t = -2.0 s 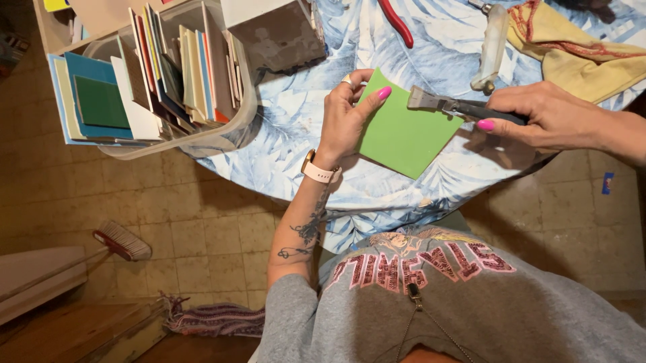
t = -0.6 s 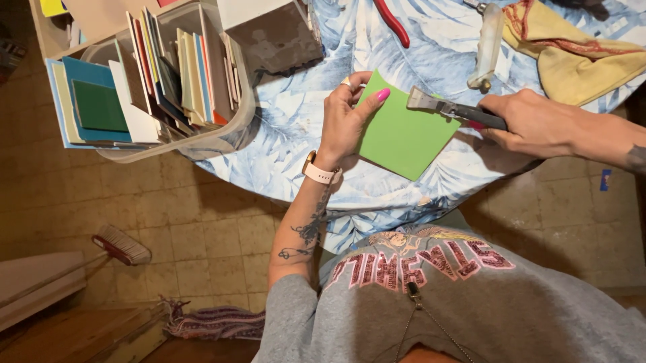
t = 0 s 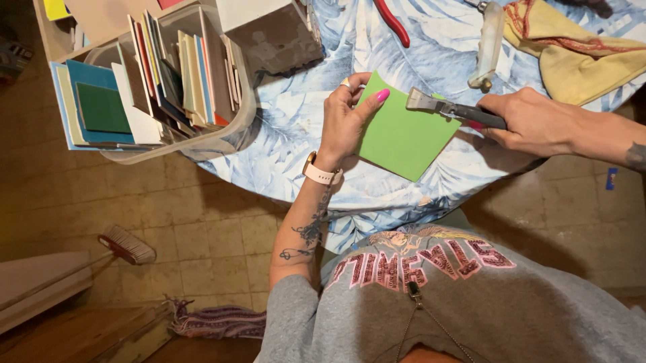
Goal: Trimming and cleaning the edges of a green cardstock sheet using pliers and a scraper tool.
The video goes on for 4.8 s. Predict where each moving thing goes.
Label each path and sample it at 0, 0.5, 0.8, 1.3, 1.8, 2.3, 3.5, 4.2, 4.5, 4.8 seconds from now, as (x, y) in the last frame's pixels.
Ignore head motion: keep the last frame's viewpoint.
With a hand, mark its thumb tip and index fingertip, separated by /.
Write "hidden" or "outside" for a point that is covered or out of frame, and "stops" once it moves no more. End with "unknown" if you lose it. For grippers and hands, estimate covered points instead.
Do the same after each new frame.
green square tile: (405, 128) (407, 139) (417, 139) (425, 140) (423, 141) (421, 141) (426, 140) (420, 141) (407, 137) (372, 117)
black-handled flat-jaw pliers: (461, 110) (470, 111) (463, 101) (460, 101) (458, 103) (456, 104) (456, 106) (452, 104) (471, 78) (492, 91)
left hand: (385, 92)/(382, 84) (382, 118)/(389, 107) (393, 116)/(399, 108) (403, 116)/(408, 107) (402, 115)/(408, 106) (400, 116)/(405, 105) (405, 113)/(410, 103) (398, 113)/(405, 102) (383, 111)/(389, 102) (342, 98)/(344, 80)
right hand: (488, 126)/(496, 127) (491, 135)/(497, 140) (484, 120)/(480, 125) (475, 121)/(471, 123) (473, 124)/(477, 131) (470, 123)/(477, 134) (462, 121)/(485, 127) (464, 122)/(484, 126) (484, 104)/(498, 102) (510, 113)/(517, 117)

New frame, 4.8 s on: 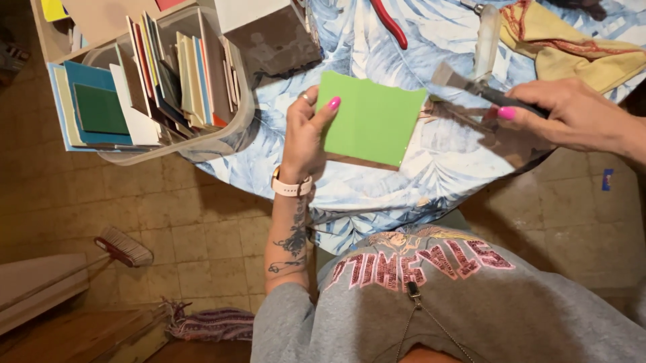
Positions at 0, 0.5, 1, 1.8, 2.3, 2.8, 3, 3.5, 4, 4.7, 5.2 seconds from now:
green square tile: (370, 119) (367, 120) (368, 117) (367, 118) (367, 118) (368, 118) (367, 117) (363, 119) (346, 134) (362, 159) (345, 167)
black-handled flat-jaw pliers: (489, 94) (473, 108) (473, 105) (472, 106) (470, 107) (470, 108) (470, 108) (466, 111) (486, 59) (476, 20) (476, 20)
red-handled tile nippers: (389, 21) (389, 21) (389, 21) (389, 21) (389, 21) (389, 21) (389, 21) (389, 21) (389, 21) (389, 21) outside
left hand: (341, 101)/(342, 83) (335, 102)/(338, 85) (337, 101)/(339, 83) (335, 101)/(338, 85) (335, 101)/(338, 84) (337, 101)/(340, 84) (335, 99)/(338, 84) (333, 99)/(337, 84) (330, 108)/(336, 99) (336, 168)/(317, 130) (327, 165)/(325, 134)
right hand: (506, 115)/(513, 118) (491, 127)/(488, 133) (490, 126)/(494, 130) (491, 126)/(493, 132) (489, 126)/(493, 130) (488, 128)/(499, 127) (489, 129)/(492, 127) (483, 137)/(497, 133) (489, 92)/(509, 73) (351, 9)/outside outside

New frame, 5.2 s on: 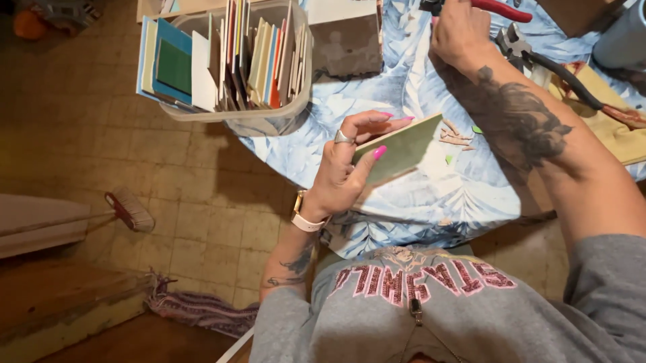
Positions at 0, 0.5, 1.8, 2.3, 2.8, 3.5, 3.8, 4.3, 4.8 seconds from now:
green square tile: (398, 153) (355, 169) (363, 224) (353, 210) (364, 186) (415, 159) (396, 146) (384, 115) (380, 100)
black-handled flat-jaw pliers: (535, 65) (535, 65) (528, 102) stops
red-handled tile nippers: (474, 5) hidden (601, 114) (601, 114) (601, 114) (601, 114) (601, 114) (585, 109) (605, 109)
small pile of tile scraps: (455, 135) (455, 135) (455, 135) (450, 127) (437, 89) (422, 42) (419, 36) (419, 48) (419, 48)
left hand: (383, 148)/(387, 121) (325, 153)/(311, 119) (348, 192)/(356, 182) (337, 180)/(347, 170) (347, 162)/(352, 151) (377, 158)/(397, 141) (367, 158)/(379, 135) (366, 139)/(375, 110) (377, 131)/(382, 102)

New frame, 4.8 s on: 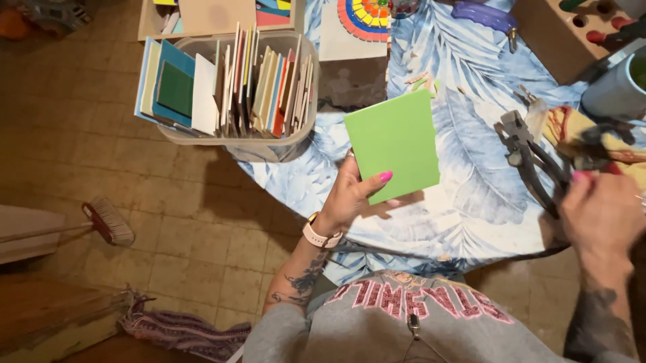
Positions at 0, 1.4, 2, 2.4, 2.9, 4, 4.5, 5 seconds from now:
green square tile: (394, 145) (367, 125) (366, 122) (371, 126) (377, 125) stops
red-handled tile nippers: (600, 161) (469, 148) (480, 158) (457, 174) stops
left hand: (391, 177)/(394, 147) (360, 151)/(347, 123) (352, 144)/(322, 119) (359, 142)/(337, 117) (362, 145)/(330, 117) stops
right hand: (587, 178)/(594, 188) (432, 155)/(489, 139) (482, 172)/(469, 150) (480, 189)/(459, 169) (482, 189)/(457, 160) (484, 186)/(459, 159) (479, 187)/(458, 160) (479, 185)/(466, 169)

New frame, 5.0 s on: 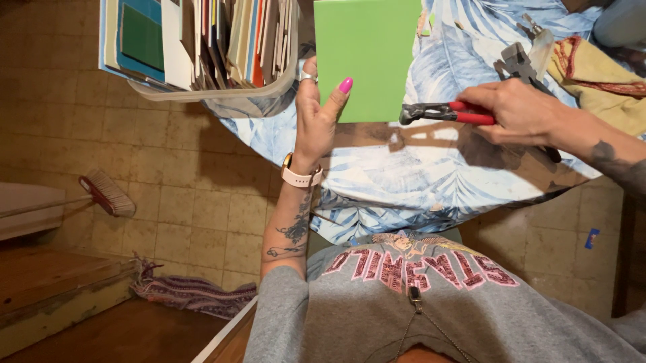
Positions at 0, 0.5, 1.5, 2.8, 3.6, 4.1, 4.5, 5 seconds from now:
left hand: (346, 83)/(309, 57) (346, 86)/(309, 60) (348, 87)/(312, 59) (348, 89)/(313, 61) (346, 89)/(321, 59) (350, 90)/(331, 60) (352, 90)/(332, 60) (352, 90)/(338, 62)
right hand: (476, 123)/(462, 107) (478, 125)/(455, 95) (480, 126)/(454, 94) (478, 124)/(455, 98) (480, 126)/(457, 97) (481, 123)/(457, 90) (477, 123)/(458, 91) (490, 119)/(469, 101)

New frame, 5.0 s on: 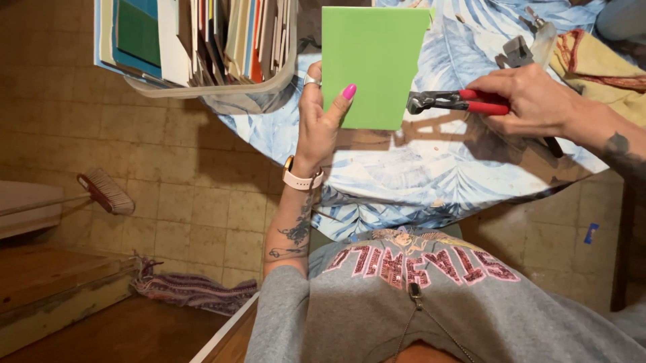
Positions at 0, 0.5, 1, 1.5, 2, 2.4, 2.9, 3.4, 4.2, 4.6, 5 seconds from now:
green square tile: (370, 68) (373, 75) (372, 77) (372, 79) (371, 79) (373, 81) (370, 82) (372, 83) (374, 86) (370, 91) (371, 95)
red-handled tile nippers: (461, 101) (466, 90) (466, 88) (465, 89) (465, 89) (465, 92) (466, 88) (467, 88) (467, 92) (468, 89) (475, 76)
left hand: (353, 87)/(338, 59) (354, 92)/(342, 62) (354, 95)/(342, 67) (353, 96)/(343, 70) (352, 96)/(344, 70) (352, 97)/(342, 68) (351, 98)/(341, 70) (353, 99)/(344, 73) (352, 101)/(344, 76) (351, 104)/(344, 79) (352, 110)/(345, 85)
right hand: (491, 116)/(470, 98) (490, 110)/(469, 74) (493, 107)/(471, 74) (495, 106)/(470, 77) (493, 108)/(469, 77) (489, 106)/(480, 92) (494, 105)/(472, 76) (495, 105)/(472, 72) (494, 104)/(478, 91) (494, 105)/(475, 76) (501, 97)/(479, 65)

